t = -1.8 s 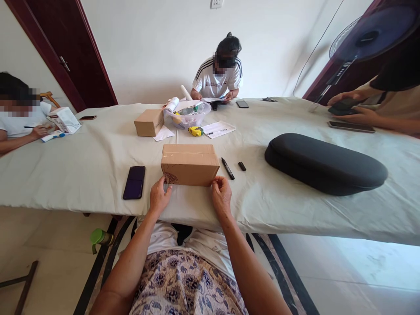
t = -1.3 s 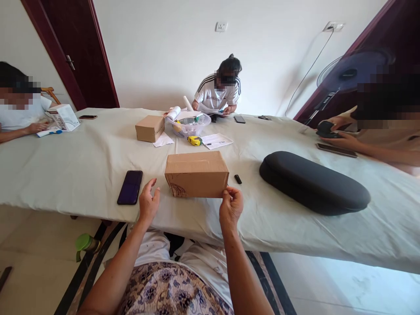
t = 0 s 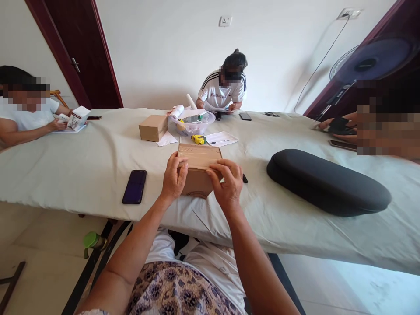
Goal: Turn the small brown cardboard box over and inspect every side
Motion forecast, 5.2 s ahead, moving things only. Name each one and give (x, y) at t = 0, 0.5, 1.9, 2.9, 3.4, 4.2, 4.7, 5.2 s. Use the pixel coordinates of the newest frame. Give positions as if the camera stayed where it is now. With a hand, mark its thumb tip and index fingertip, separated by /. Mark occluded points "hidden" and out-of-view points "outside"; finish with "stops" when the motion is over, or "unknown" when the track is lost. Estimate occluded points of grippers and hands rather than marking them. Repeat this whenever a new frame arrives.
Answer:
small brown taped cardboard box: (199, 170) (199, 169) (200, 174) (198, 174) (199, 175) (194, 172) (208, 159) (197, 169)
left hand: (185, 164)/(187, 160) (182, 162)/(184, 159) (170, 176)/(172, 173) (190, 174)/(181, 165) (191, 176)/(180, 165) (183, 176)/(175, 166) (179, 175)/(174, 168) (176, 184)/(177, 184)
right hand: (208, 169)/(209, 168) (214, 178)/(211, 170) (218, 180)/(218, 175) (205, 178)/(214, 174) (215, 180)/(215, 175) (213, 192)/(219, 181) (233, 174)/(236, 167) (218, 169)/(214, 163)

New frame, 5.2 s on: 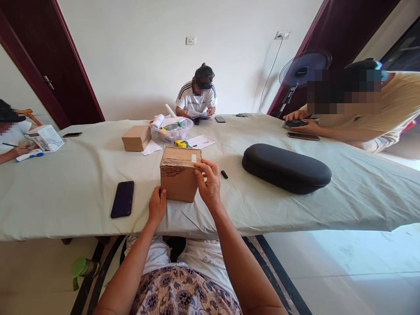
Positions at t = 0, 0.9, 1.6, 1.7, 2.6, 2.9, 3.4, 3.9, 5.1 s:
left hand: (164, 190)/(165, 190) (166, 194)/(165, 190) (165, 195)/(164, 190) (166, 195)/(164, 190) (167, 195)/(165, 190) (166, 195)/(164, 191) (164, 194)/(165, 184) (163, 193)/(162, 184) (183, 169)/(185, 163)
right hand: (197, 170)/(194, 166) (196, 170)/(193, 166) (193, 172)/(193, 165) (193, 172)/(193, 165) (198, 168)/(194, 166) (199, 168)/(193, 165) (201, 164)/(195, 162) (205, 165)/(198, 163) (199, 195)/(197, 183)

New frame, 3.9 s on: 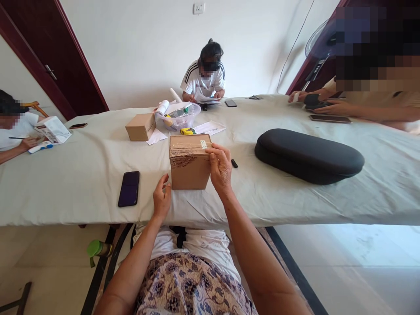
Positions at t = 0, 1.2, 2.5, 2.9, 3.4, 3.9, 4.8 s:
left hand: (168, 183)/(167, 174) (188, 158)/(191, 151) (166, 171)/(165, 167) (169, 171)/(157, 163) (181, 164)/(169, 156) stops
right hand: (213, 153)/(206, 151) (206, 184)/(204, 172) (213, 166)/(211, 163) (194, 165)/(205, 167) (189, 164)/(200, 165) (213, 169)/(214, 161) (208, 186)/(209, 186)

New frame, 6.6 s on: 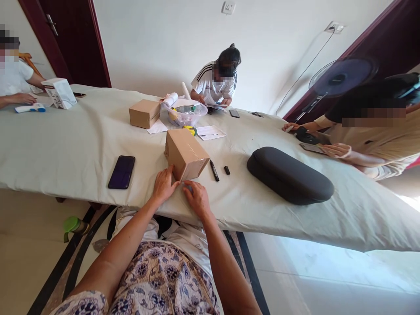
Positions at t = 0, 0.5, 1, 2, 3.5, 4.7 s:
left hand: (180, 182)/(173, 166) (168, 181)/(175, 175) (172, 182)/(173, 177) (184, 162)/(181, 155) (178, 165)/(176, 158) (167, 175)/(168, 169)
right hand: (184, 189)/(182, 184) (179, 180)/(200, 170) (188, 183)/(195, 176) (192, 162)/(202, 159) (192, 182)/(192, 185) (206, 181)/(203, 174)

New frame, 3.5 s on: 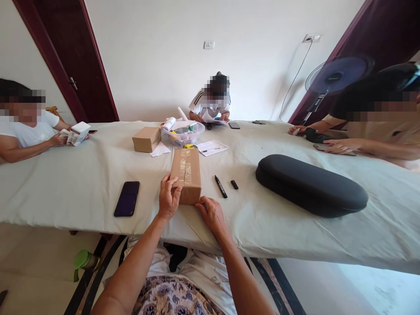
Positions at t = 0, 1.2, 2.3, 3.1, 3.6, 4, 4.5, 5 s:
left hand: (180, 186)/(177, 178) (172, 197)/(173, 190) (170, 197)/(171, 195) (173, 193)/(172, 184) (182, 190)/(184, 179) (184, 189)/(186, 182) stops
right hand: (198, 202)/(199, 205) (213, 200)/(209, 192) (209, 195)/(207, 193) (204, 199)/(209, 185) (201, 196)/(199, 194) (207, 195)/(211, 185) (196, 186)/(198, 182) (197, 186)/(198, 183)

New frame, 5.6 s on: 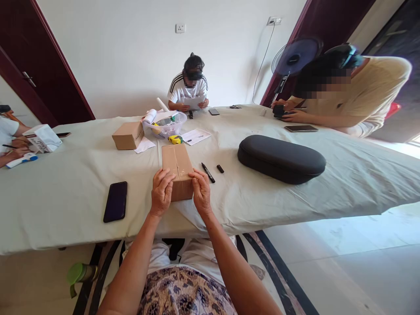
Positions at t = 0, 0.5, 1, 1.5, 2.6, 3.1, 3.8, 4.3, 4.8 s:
small brown taped cardboard box: (178, 171) (178, 170) (178, 170) (175, 168) (167, 171) (171, 172) stops
left hand: (170, 183)/(175, 176) (170, 183)/(174, 176) (170, 183)/(174, 176) (169, 182)/(172, 174) (155, 191)/(150, 185) (171, 196)/(151, 184) (167, 194)/(153, 187) stops
right hand: (195, 178)/(188, 175) (195, 178)/(188, 175) (195, 178)/(188, 174) (190, 187)/(188, 176) (184, 195)/(185, 179) stops

